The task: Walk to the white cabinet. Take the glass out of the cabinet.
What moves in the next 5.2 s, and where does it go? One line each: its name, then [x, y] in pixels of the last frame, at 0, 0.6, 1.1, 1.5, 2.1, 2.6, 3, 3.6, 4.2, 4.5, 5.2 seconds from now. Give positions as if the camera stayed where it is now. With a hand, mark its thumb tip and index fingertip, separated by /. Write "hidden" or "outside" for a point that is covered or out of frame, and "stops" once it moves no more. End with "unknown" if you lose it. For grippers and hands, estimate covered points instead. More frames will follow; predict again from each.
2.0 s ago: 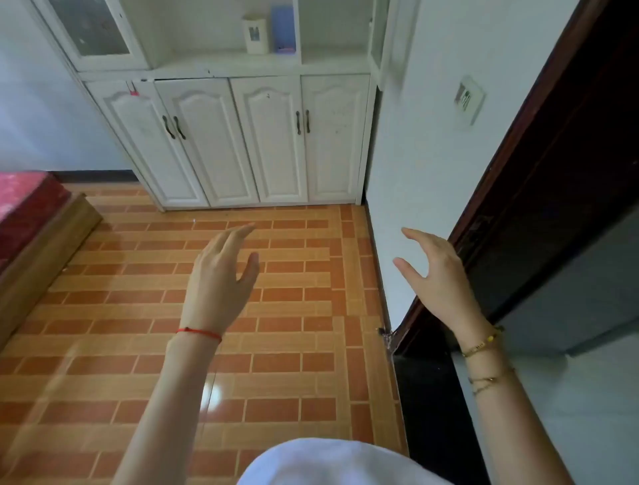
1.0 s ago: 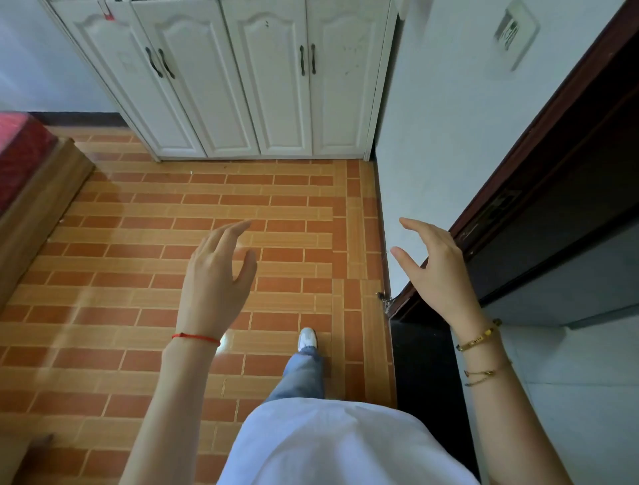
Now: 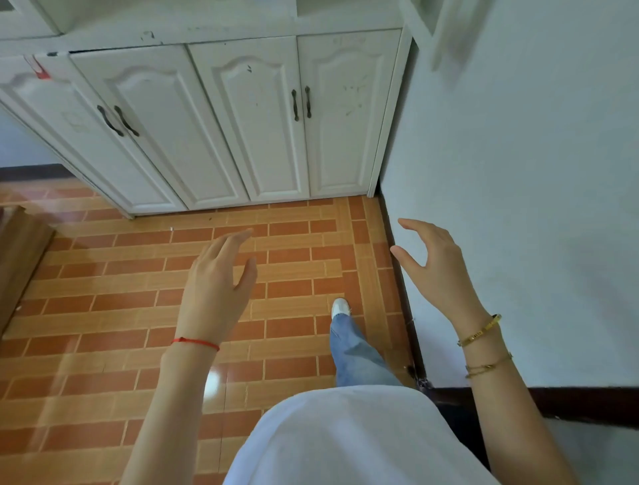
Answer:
left hand: [251, 261]/[250, 234] [279, 84]/[276, 67] [283, 35]/[281, 22] outside outside outside outside outside outside outside outside
right hand: [394, 247]/[399, 220] [374, 72]/[378, 55] [354, 30]/[359, 16] outside outside outside outside outside outside outside outside

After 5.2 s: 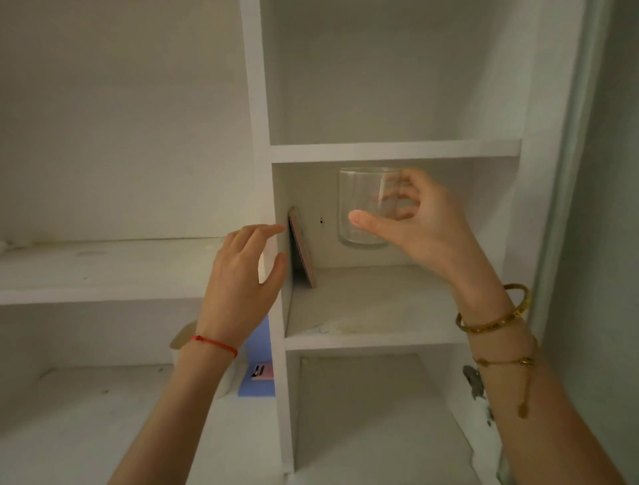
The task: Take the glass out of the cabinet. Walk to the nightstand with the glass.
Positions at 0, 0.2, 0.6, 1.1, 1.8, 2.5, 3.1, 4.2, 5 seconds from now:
clear drinking glass: [367, 207] [353, 262] [339, 353] [328, 441] outside outside outside hidden hidden
left hand: [278, 255]/[280, 227] [272, 298]/[275, 271] [244, 399]/[248, 369] outside/[214, 462] outside outside outside unknown
right hand: [349, 212]/[380, 176] [338, 272]/[363, 229] [324, 375]/[348, 318] [314, 473]/[335, 402] outside outside outside unknown

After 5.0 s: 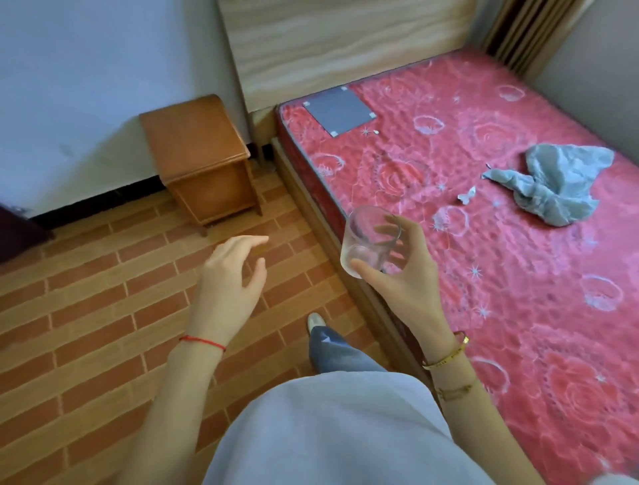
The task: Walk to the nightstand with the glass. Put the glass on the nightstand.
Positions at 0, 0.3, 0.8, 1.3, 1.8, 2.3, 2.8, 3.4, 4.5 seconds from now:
clear drinking glass: [367, 241] [322, 117] [250, 63] outside outside outside [183, 33] [186, 78] [189, 97]
left hand: [262, 260]/[267, 241] [234, 160]/[236, 145] [184, 99]/[183, 89] [120, 28]/[123, 23] [121, 15]/[124, 11] [129, 14]/[130, 11] [146, 66]/[144, 61] [168, 117]/[164, 112] [177, 131]/[172, 129]
right hand: [354, 260]/[386, 217] [313, 135]/[334, 93] [248, 78]/[258, 44] [172, 4]/outside [169, 1]/outside [175, 3]/outside [179, 39]/[189, 27] [183, 85]/[189, 72] [187, 105]/[193, 92]

